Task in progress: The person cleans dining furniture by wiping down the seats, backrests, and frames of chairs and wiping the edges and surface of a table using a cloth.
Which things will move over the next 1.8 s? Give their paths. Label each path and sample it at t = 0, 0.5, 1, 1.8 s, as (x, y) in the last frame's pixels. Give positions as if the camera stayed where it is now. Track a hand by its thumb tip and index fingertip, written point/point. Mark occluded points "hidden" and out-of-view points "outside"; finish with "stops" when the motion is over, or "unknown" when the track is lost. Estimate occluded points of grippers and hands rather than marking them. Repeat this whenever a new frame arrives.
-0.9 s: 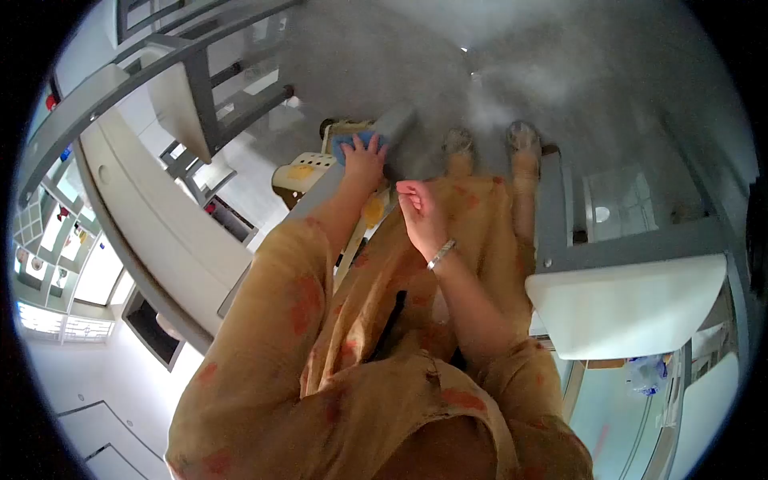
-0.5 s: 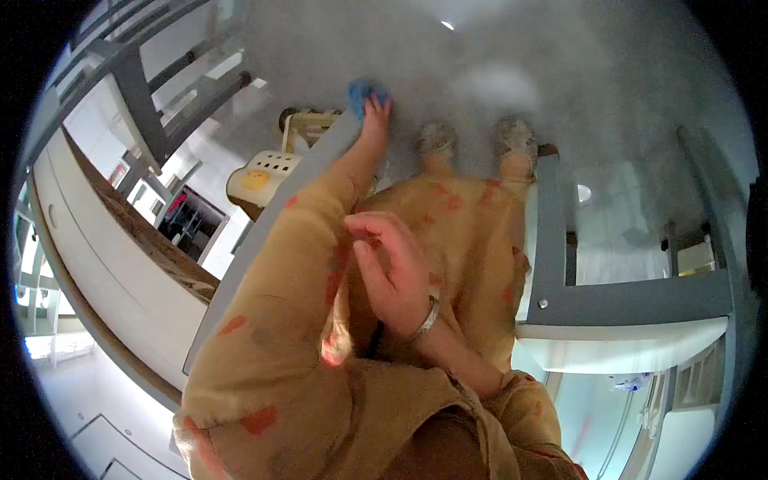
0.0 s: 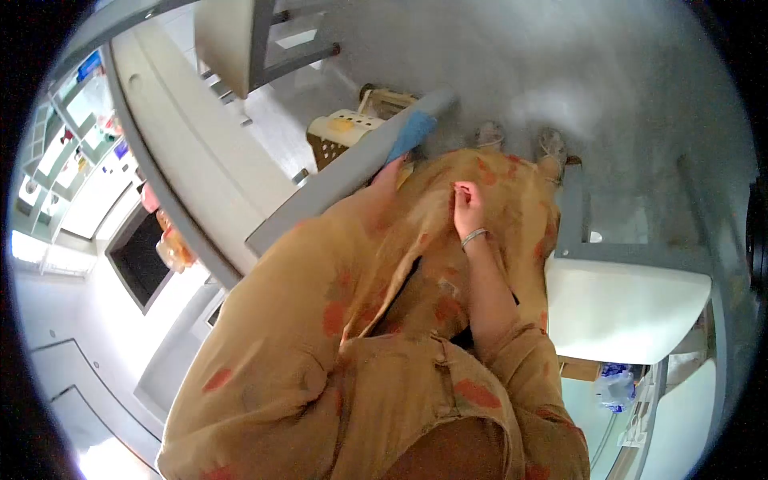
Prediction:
blue cleaning cloth: (412, 133) (319, 181) (272, 225) (362, 340)
left hand: (379, 157)/(401, 148) (299, 250)/(316, 221) (286, 279)/(289, 253) (352, 338)/(365, 333)
right hand: (457, 182)/(457, 178) (480, 244)/(480, 236) (480, 358)/(482, 349) (470, 471)/(476, 463)

